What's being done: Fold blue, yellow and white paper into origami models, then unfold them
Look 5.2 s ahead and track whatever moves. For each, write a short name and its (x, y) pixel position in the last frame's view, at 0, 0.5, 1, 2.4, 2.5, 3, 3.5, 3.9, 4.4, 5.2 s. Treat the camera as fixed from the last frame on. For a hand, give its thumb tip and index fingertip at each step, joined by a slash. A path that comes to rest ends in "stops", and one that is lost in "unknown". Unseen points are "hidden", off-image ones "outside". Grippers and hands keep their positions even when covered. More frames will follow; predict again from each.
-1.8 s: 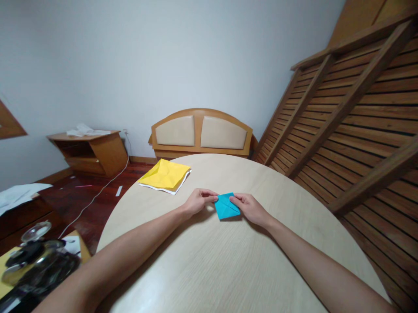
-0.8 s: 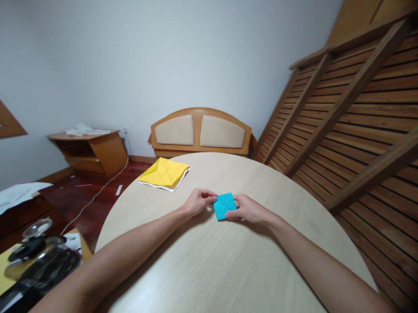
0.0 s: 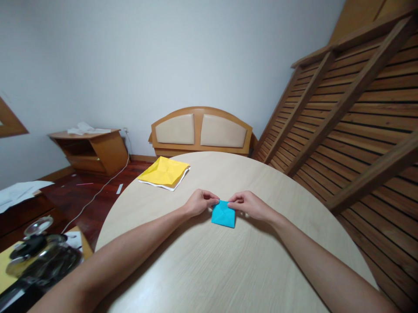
blue origami paper: (223, 214) (219, 214) (220, 211) (221, 206) (221, 206) (222, 205) (222, 206) stops
left hand: (222, 201)/(221, 202) (216, 200)/(219, 201) (216, 203)/(220, 202) (215, 211)/(217, 211) (215, 210)/(216, 211) (212, 210)/(214, 210) (216, 212)/(218, 211) (217, 213)/(219, 212) (217, 211)/(218, 211) (215, 204)/(219, 201)
right hand: (226, 206)/(228, 209) (225, 211)/(215, 207) (224, 214)/(216, 214) (226, 218)/(221, 212) (226, 218)/(221, 211) (225, 218)/(221, 211) (226, 216)/(223, 212) (226, 216)/(224, 217) (225, 212)/(224, 212) (228, 202)/(224, 204)

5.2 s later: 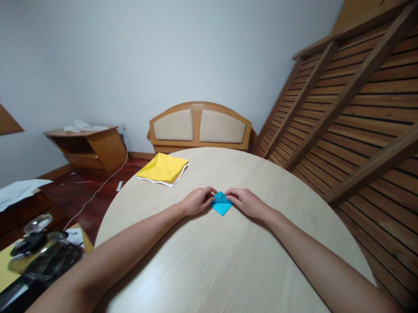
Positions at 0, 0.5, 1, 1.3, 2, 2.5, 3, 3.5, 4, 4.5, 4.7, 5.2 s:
left hand: (214, 199)/(217, 196) (212, 198)/(220, 193) (214, 200)/(221, 201) (214, 201)/(221, 201) (207, 204)/(218, 202) (211, 208)/(218, 202) (210, 201)/(216, 196) (210, 203)/(214, 206) (212, 202)/(212, 205) (211, 197)/(211, 200) (211, 197)/(212, 199) (210, 196)/(214, 193)
right hand: (227, 197)/(223, 199) (224, 196)/(220, 198) (225, 199)/(221, 199) (226, 199)/(218, 195) (228, 200)/(221, 198) (234, 202)/(224, 199) (232, 200)/(229, 200) (230, 204)/(227, 205) (227, 205)/(228, 207) (225, 200)/(227, 203) (225, 199)/(226, 203) (226, 198)/(219, 191)

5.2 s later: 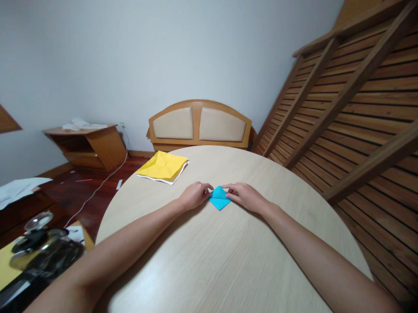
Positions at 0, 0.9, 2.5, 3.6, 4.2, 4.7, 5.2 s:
blue origami paper: (219, 198) (219, 201) (221, 201) (217, 200) (217, 188) (219, 189) (221, 192)
left hand: (209, 194)/(214, 190) (210, 196)/(218, 196) (212, 208)/(222, 200) (216, 212)/(222, 197) (219, 191)/(217, 188) (219, 190)/(216, 190) (216, 190)/(221, 187)
right hand: (226, 196)/(219, 189) (225, 199)/(222, 199) unknown

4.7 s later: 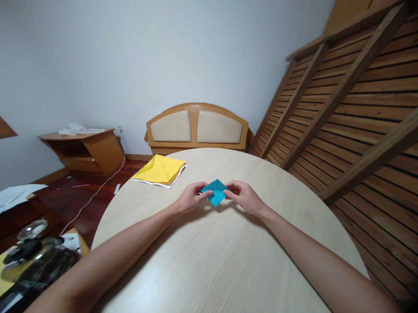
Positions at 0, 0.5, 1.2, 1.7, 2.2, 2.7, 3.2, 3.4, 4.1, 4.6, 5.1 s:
blue origami paper: (216, 192) (218, 194) (219, 194) (217, 190) (218, 196) (217, 201) (218, 197) (219, 195) (220, 194) (218, 189) (215, 188)
left hand: (215, 193)/(213, 193) (212, 193)/(218, 190) (214, 193)/(218, 189) (212, 187)/(211, 189) (216, 193)/(212, 194) (217, 197)/(216, 199) (214, 195)/(216, 196) (213, 193)/(216, 193) (212, 190)/(214, 188) (219, 189)/(216, 188) (218, 190)/(218, 184)
right hand: (223, 192)/(221, 191) (227, 192)/(219, 191) (223, 192)/(221, 185) (225, 188)/(224, 184) (222, 192)/(221, 195) (219, 196)/(218, 199) (224, 195)/(222, 193) (228, 192)/(223, 189) (225, 195)/(221, 193) (221, 194)/(218, 191) (216, 197)/(214, 182)

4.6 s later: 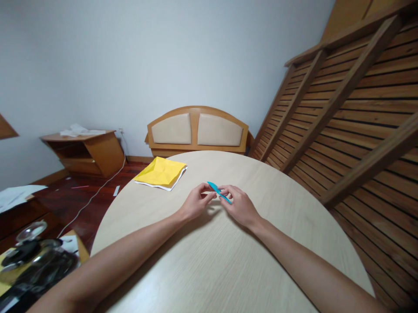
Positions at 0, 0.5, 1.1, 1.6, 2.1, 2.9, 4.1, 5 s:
blue origami paper: (219, 192) (216, 191) (218, 195) (218, 192) (218, 190) (217, 194) (215, 197) (217, 202)
left hand: (219, 192)/(217, 191) (218, 193)/(218, 187) (218, 195)/(220, 186) (215, 192)/(219, 186) (218, 194)/(217, 187) (220, 196)/(217, 192) (217, 193)/(215, 197) (219, 199)/(217, 202)
right hand: (221, 197)/(219, 194) (216, 200)/(215, 185) (220, 198)/(217, 184) (226, 194)/(218, 187) (222, 195)/(216, 193) (216, 202)/(220, 181) (215, 206)/(214, 194) (215, 205)/(213, 200)

